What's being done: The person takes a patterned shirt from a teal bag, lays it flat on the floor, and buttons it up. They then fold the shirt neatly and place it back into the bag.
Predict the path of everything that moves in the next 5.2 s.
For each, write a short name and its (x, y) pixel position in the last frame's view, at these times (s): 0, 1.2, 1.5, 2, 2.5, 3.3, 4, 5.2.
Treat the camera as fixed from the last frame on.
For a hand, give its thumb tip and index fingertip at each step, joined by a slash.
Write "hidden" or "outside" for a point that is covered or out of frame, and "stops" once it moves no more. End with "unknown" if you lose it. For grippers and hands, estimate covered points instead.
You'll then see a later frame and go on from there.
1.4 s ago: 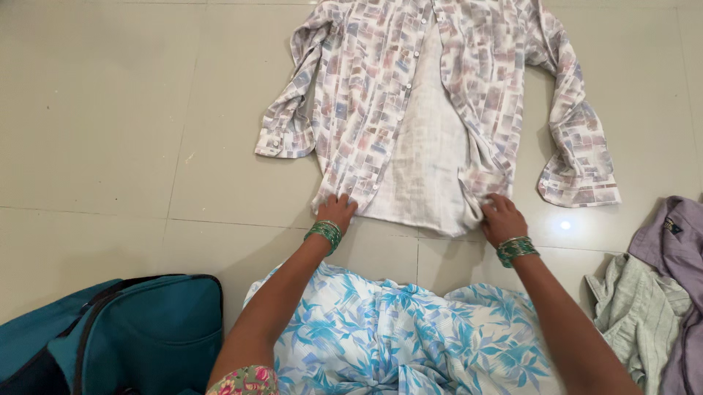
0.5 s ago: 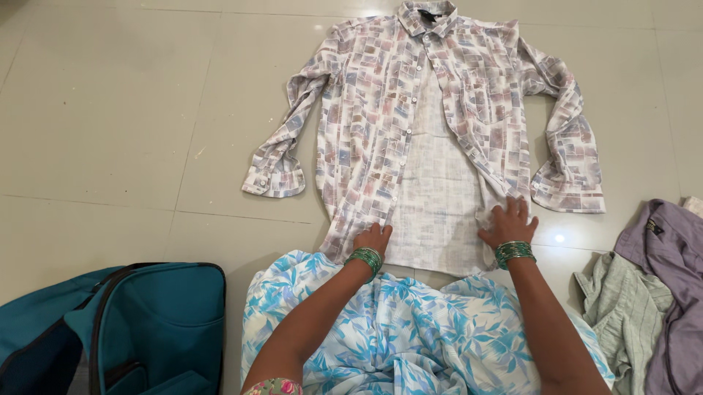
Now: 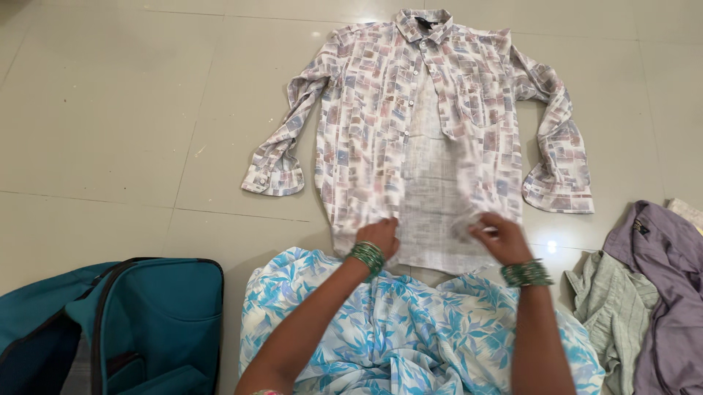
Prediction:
patterned long-sleeved shirt: (422, 143) (418, 144) (418, 162) (419, 163) (417, 176) (415, 198) (418, 199) (421, 196)
left hand: (393, 240)/(393, 225) (335, 217)/(333, 202) (330, 249)/(333, 235) (389, 226)/(392, 194) (378, 256)/(391, 216) (386, 199)/(389, 191) (402, 249)/(407, 231) (414, 190)/(414, 184)
right hand: (475, 231)/(477, 221) (496, 240)/(506, 227) (504, 273)/(508, 265) (456, 219)/(452, 191) (445, 238)/(435, 212) (388, 261)/(381, 261) (422, 233)/(432, 223) (423, 184)/(429, 182)

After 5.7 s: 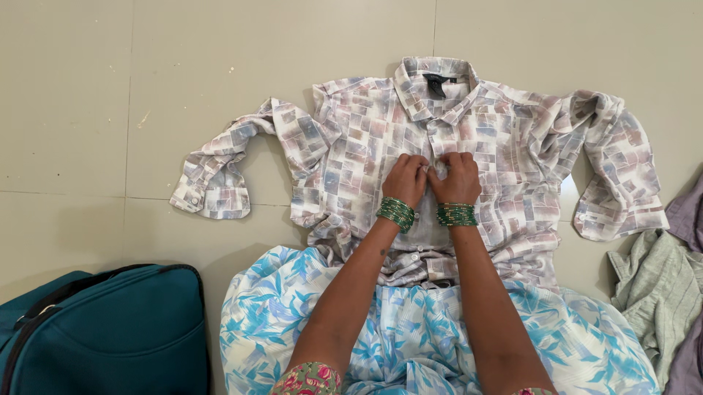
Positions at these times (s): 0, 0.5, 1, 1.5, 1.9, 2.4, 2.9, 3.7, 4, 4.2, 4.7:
left hand: (422, 169)/(424, 163) (422, 168)/(427, 163) (421, 167)/(422, 162) (423, 165)/(425, 159) (425, 165)/(426, 162) (425, 164)/(424, 160) (426, 162)/(423, 159) (417, 167)/(417, 146) (414, 174)/(418, 158) (423, 200)/(425, 196) (418, 205)/(419, 202)
right hand: (432, 169)/(443, 161) (443, 157)/(450, 155) (451, 149)/(455, 150) (438, 163)/(447, 164) (433, 164)/(440, 159) (434, 164)/(436, 162) (427, 167)/(431, 165) (434, 165)/(438, 159) (426, 197)/(441, 187) (435, 203)/(444, 199) (444, 204)/(445, 200)

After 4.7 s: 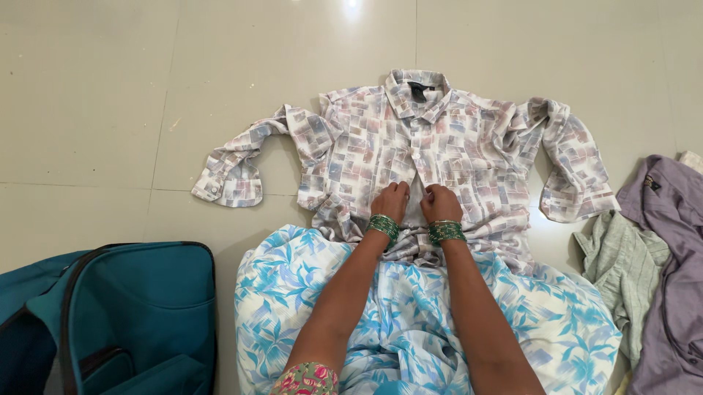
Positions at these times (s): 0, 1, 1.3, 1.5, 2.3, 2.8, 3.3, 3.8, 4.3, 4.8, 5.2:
patterned long-sleeved shirt: (416, 178) (417, 175) (418, 173) (419, 173) (416, 173) (418, 170) (414, 134) stops
left hand: (405, 195)/(406, 192) (414, 190)/(414, 187) (413, 190)/(413, 186) (413, 188)/(412, 185) (412, 191)/(407, 182) (408, 185)/(405, 165) (408, 180)/(401, 150) (416, 194)/(404, 158) (404, 177)/(410, 156) (409, 164)/(407, 162) (411, 162)/(413, 158)
right hand: (427, 195)/(428, 192) (419, 192)/(424, 189) (422, 193)/(421, 190) (418, 195)/(421, 193) (421, 194)/(420, 194) (404, 148)/(405, 124) (416, 65)/(423, 43) (415, 166)/(427, 160) (413, 170)/(427, 163) (427, 166)/(432, 162) (422, 165)/(427, 163)

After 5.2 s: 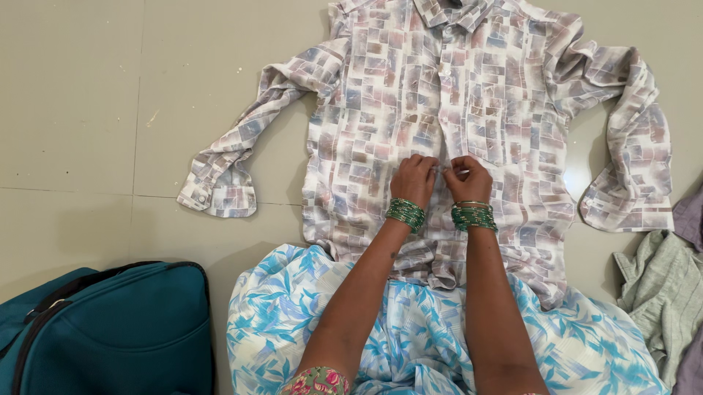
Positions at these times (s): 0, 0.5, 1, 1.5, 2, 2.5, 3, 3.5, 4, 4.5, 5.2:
left hand: (433, 169)/(436, 164) (433, 167)/(432, 162) (432, 165)/(431, 160) (430, 165)/(427, 161) (431, 165)/(427, 162) (429, 166)/(420, 157) (424, 165)/(419, 152) (427, 183)/(425, 180) (424, 207)/(428, 201) (426, 212)/(427, 207) (428, 211)/(431, 207)
right hand: (446, 170)/(451, 167) (440, 169)/(444, 166) (439, 168)/(441, 166) (436, 170)/(439, 168) (436, 170)/(439, 166) (438, 167)/(440, 163) (440, 163)/(439, 161) (440, 194)/(447, 189) (429, 213)/(445, 201) (433, 213)/(442, 201) (444, 207)/(452, 202)

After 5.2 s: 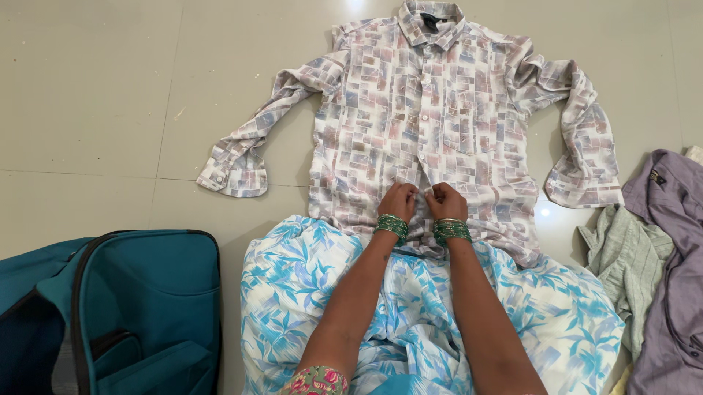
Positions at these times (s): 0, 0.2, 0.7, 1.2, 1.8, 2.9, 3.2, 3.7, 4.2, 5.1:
patterned long-sleeved shirt: (423, 135) (422, 136) (423, 136) (424, 135) (423, 134) (418, 112) (416, 108) (419, 113) (416, 123) (422, 127)
left hand: (413, 196)/(415, 192) (414, 196)/(417, 193) (418, 193)/(417, 189) (417, 194)/(416, 190) (415, 191)/(412, 189) (390, 129)/(388, 104) (389, 115)/(387, 89) (408, 181)/(408, 165) (313, 175)/(301, 159) (357, 198)/(340, 195)
right hand: (426, 194)/(433, 190) (424, 195)/(432, 192) (424, 194)/(427, 191) (425, 195)/(425, 194) (420, 196)/(423, 194) (410, 116)/(425, 93) (412, 98)/(427, 75) (419, 169)/(426, 155) (421, 222)/(428, 214) (419, 227)/(428, 217)

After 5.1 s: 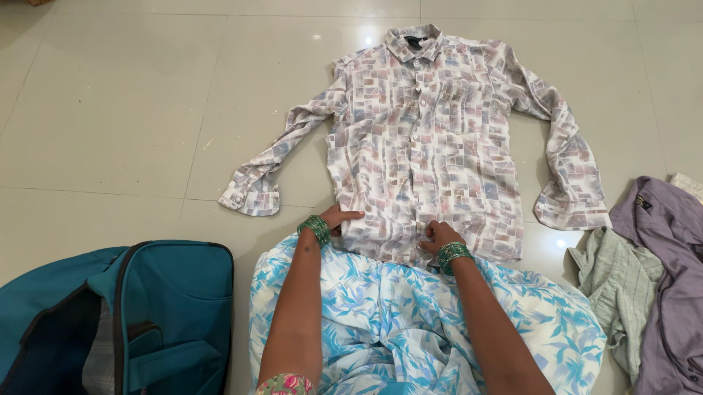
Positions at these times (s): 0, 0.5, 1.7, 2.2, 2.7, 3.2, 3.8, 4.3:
left hand: (360, 216)/(345, 213) (338, 229)/(316, 214) (409, 208)/(410, 204) (414, 208)/(414, 204) (415, 209)/(415, 207) stops
right hand: (421, 245)/(429, 235) (422, 249)/(433, 240) (423, 209)/(425, 206) (419, 208)/(423, 206) (419, 208)/(424, 205) (421, 207)/(424, 207) (417, 215)/(422, 214) (421, 213)/(424, 210)

